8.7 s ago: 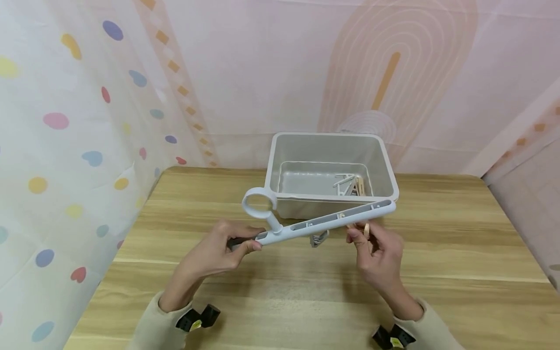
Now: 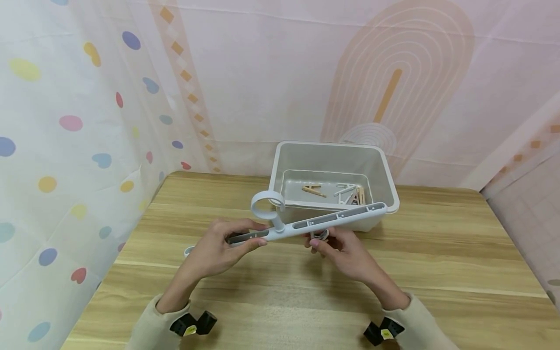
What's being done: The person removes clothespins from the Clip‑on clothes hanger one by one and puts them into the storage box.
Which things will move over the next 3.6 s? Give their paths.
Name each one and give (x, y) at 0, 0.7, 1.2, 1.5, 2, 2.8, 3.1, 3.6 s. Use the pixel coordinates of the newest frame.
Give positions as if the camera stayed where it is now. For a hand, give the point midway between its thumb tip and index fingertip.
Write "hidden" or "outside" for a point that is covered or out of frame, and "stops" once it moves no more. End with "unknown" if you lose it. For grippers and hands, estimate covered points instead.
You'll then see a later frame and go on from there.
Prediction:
gray clothespin: hidden (330, 237) (333, 244) (333, 246) (332, 245) (337, 251) (335, 252) (336, 245)

